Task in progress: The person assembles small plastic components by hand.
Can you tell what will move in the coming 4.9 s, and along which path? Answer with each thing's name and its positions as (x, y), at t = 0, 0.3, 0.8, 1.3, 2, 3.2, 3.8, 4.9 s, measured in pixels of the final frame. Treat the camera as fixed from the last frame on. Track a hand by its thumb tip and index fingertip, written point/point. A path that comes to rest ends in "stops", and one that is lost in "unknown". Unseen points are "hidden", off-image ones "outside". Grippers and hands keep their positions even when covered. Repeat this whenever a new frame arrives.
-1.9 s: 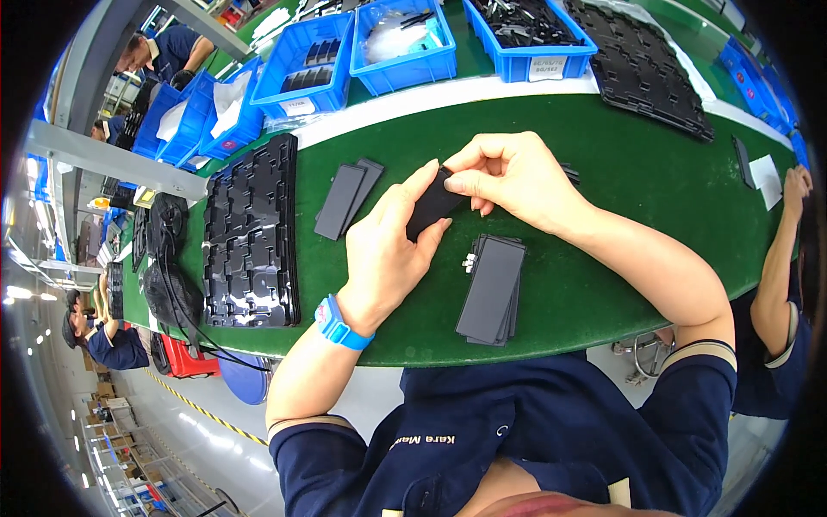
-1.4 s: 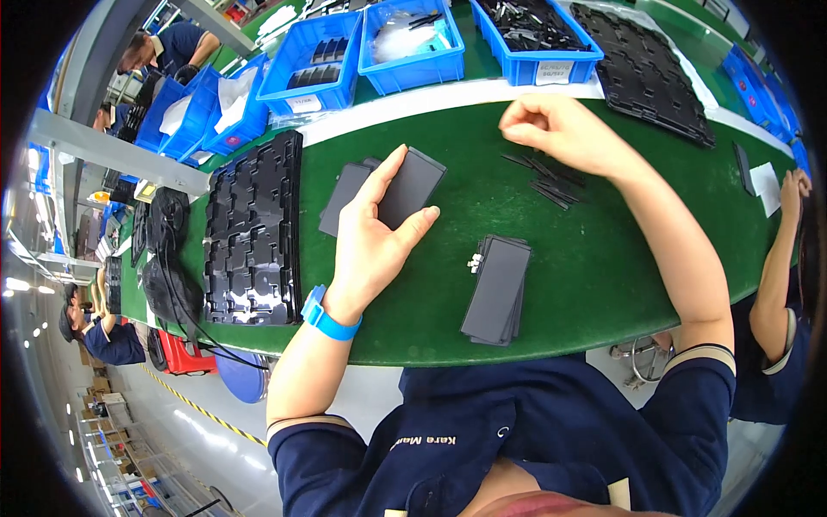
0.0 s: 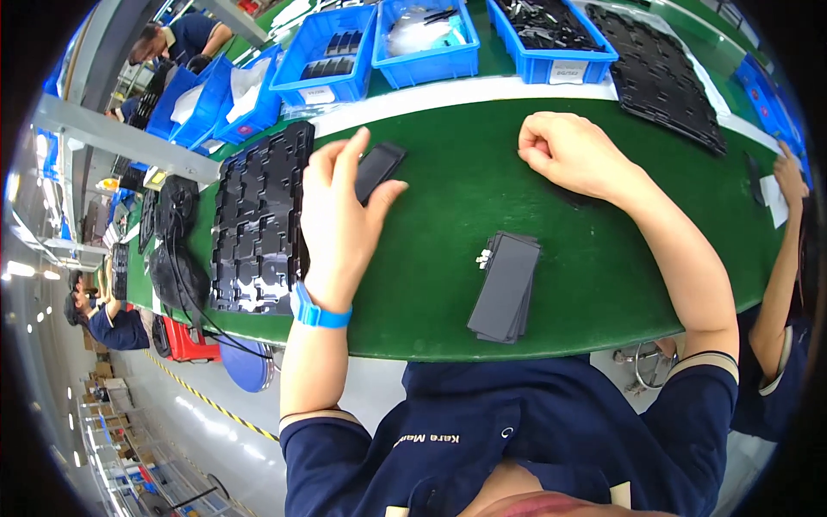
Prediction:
flat black battery: (504, 287) (504, 287) (482, 253) (435, 203) (449, 203) (441, 198) (449, 204) (432, 193)
thin black plastic strip: hidden hidden (497, 138) (492, 142) (467, 161) (460, 170) (465, 168) (452, 163)
left hand: (402, 192)/(378, 146) (501, 320)/(507, 235) (475, 269)/(459, 178) (459, 226)/(432, 159) (455, 224)/(446, 159) (449, 217)/(440, 153) (454, 223)/(450, 161) (454, 217)/(429, 151)
right hand: (528, 158)/(537, 151) (509, 145)/(512, 149) (504, 147)/(491, 144) (498, 148)/(485, 152) (476, 171)/(463, 168) (478, 166)/(467, 153) (470, 178)/(466, 172) (549, 183)/(557, 153)

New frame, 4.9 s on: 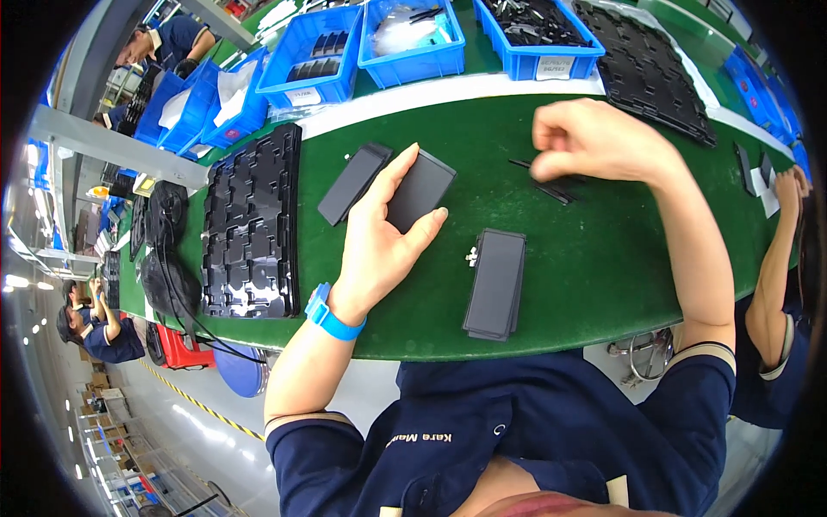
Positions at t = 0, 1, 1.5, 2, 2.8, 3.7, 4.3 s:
flat black battery: (419, 191) (346, 183) stops
flat black battery: (495, 283) (495, 283) (492, 279) (490, 276) (430, 205) (443, 209) (441, 212)
thin black plastic strip: hidden hidden (479, 178) (483, 151) (472, 153) (455, 170) (450, 175)
left hand: (441, 215)/(415, 149) (395, 201)/(373, 160) (484, 311)/(490, 215) (481, 302)/(482, 202) (450, 230)/(421, 163) unknown
right hand: (537, 179)/(545, 148) (516, 158)/(508, 155) (494, 178)/(498, 167) (496, 158)/(482, 146) (481, 160)/(472, 161) (457, 176)/(458, 180) (453, 182)/(453, 184)

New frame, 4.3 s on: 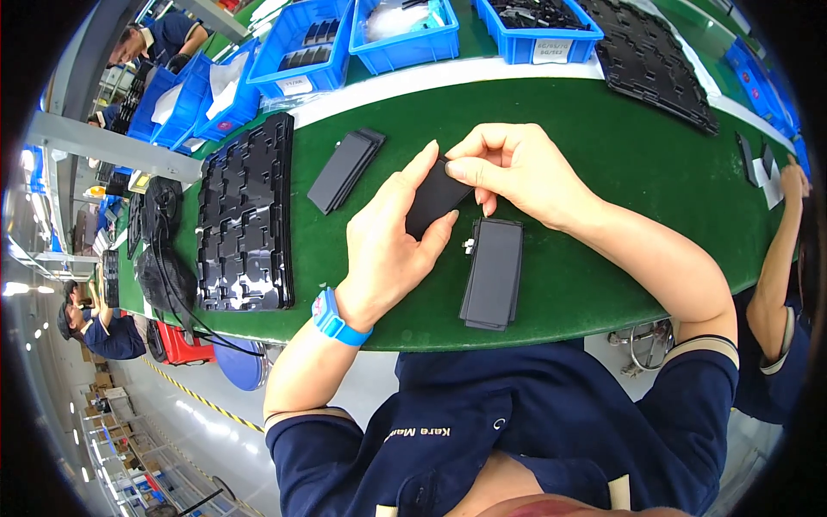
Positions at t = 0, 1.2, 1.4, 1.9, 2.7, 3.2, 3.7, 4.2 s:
flat black battery: (437, 198) (426, 190) (429, 192) (428, 190) (324, 165) (253, 146) (216, 181) hidden
thin black plastic strip: (446, 160) (445, 158) (445, 158) (447, 156) (329, 124) hidden hidden hidden
right hand: (449, 167)/(449, 170) (448, 154)/(446, 169) (448, 154)/(446, 168) (447, 153)/(457, 169) (472, 171)/(464, 152) (482, 167)/(484, 161) stops

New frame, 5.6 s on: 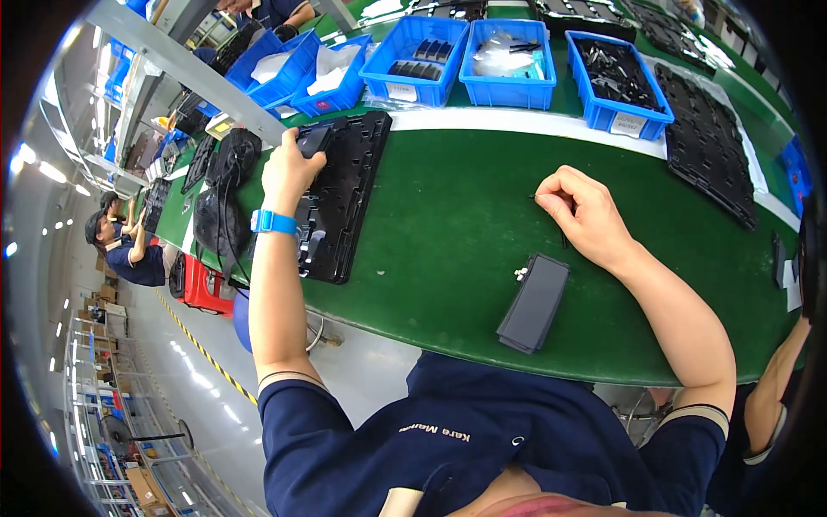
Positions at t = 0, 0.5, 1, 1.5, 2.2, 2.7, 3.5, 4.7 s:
flat black battery: (313, 142) (312, 143) (335, 148) (277, 182) (267, 218) (290, 219) (325, 226) (325, 226)
left hand: (320, 155)/(294, 129) (320, 157)/(293, 133) (347, 158)/(314, 130) (288, 191)/(254, 172) (277, 218)/(248, 208) (304, 222)/(264, 204) (335, 217)/(295, 200) (541, 324)/(549, 258)
right hand: (543, 199)/(548, 198) (541, 201)/(546, 201) (540, 203)/(545, 203) (542, 203)/(547, 203) (545, 203)/(549, 202) (543, 204)/(547, 203) (542, 205)/(546, 204) (544, 188)/(538, 175)

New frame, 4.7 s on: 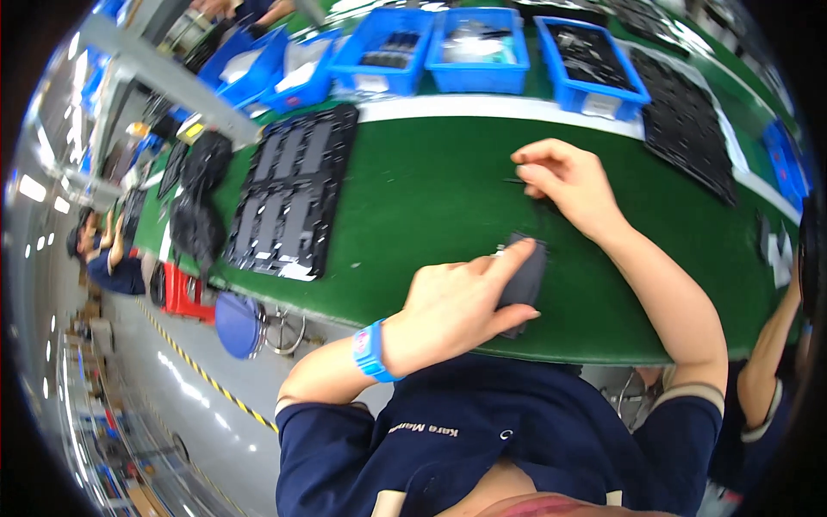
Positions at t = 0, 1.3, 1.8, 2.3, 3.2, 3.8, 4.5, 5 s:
flat black battery: (522, 284) (483, 196) (480, 192) (487, 198) (494, 203) (469, 187) stops
black molded plastic tray: (685, 123) (685, 123) (685, 123) (685, 123) (685, 123) (683, 117) (690, 104) (685, 91)
thin black plastic strip: hidden (516, 164) (526, 169) (517, 167) (508, 177) (485, 162) (481, 163) (478, 163)
left hand: (524, 310)/(528, 242) (482, 223)/(478, 155) (478, 220)/(475, 153) (475, 224)/(485, 157) (484, 225)/(500, 162) (470, 209)/(465, 144) unknown
right hand: (521, 171)/(514, 159) (523, 173)/(510, 160) (524, 182)/(509, 156) (516, 176)/(506, 168) (506, 183)/(504, 181) (672, 169)/(676, 131) (700, 142)/(700, 125) (707, 136)/(708, 120)

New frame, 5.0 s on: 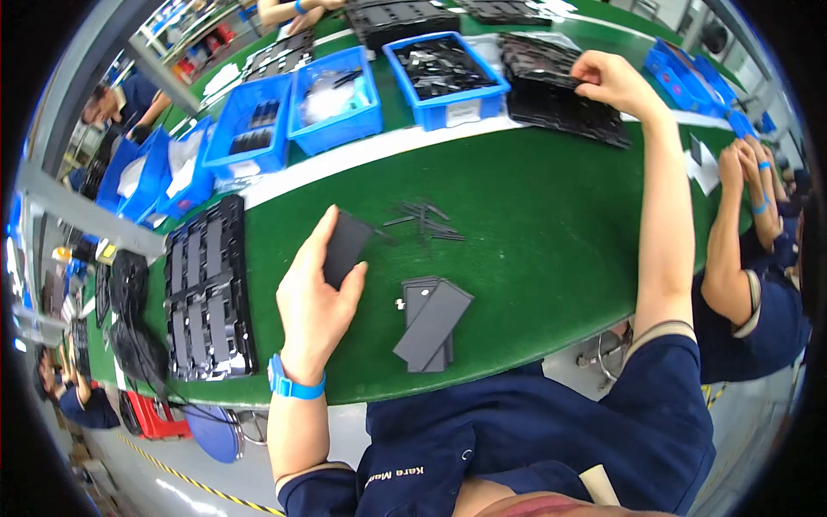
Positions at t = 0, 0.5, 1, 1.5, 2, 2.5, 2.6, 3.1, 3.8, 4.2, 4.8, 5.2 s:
flat black battery: (345, 249) (175, 394) (148, 385) (176, 326) (172, 262) stops
flat black battery: (433, 324) (433, 324) (433, 324) (433, 324) (433, 324) (433, 324) (433, 324) (439, 319) (342, 223) (363, 233) stops
black molded plastic tray: (549, 62) (231, 257) (199, 285) (211, 289) stops
thin black plastic strip: hidden hidden hidden hidden hidden hidden hidden hidden (404, 205) (392, 199) (377, 202) (379, 203)
left hand: (361, 265)/(337, 207) (220, 358)/(130, 391) (162, 368)/(123, 373) (189, 327)/(161, 305) (184, 255)/(172, 250) (204, 242)/(189, 228) (286, 263)/(269, 232) (433, 342)/(430, 277) (363, 243)/(324, 189) (371, 257)/(351, 198) (378, 254)/(359, 201) (378, 256)/(361, 203)
right hand: (584, 95)/(581, 80) (303, 339)/(298, 329) (202, 367)/(195, 341) (227, 318)/(219, 271) (302, 266)/(279, 232) (426, 217)/(443, 190) (433, 233)/(441, 197) (415, 209)/(427, 197) (414, 208)/(422, 196) (404, 203)/(406, 195) (384, 208)/(382, 207) (382, 208)/(381, 207)

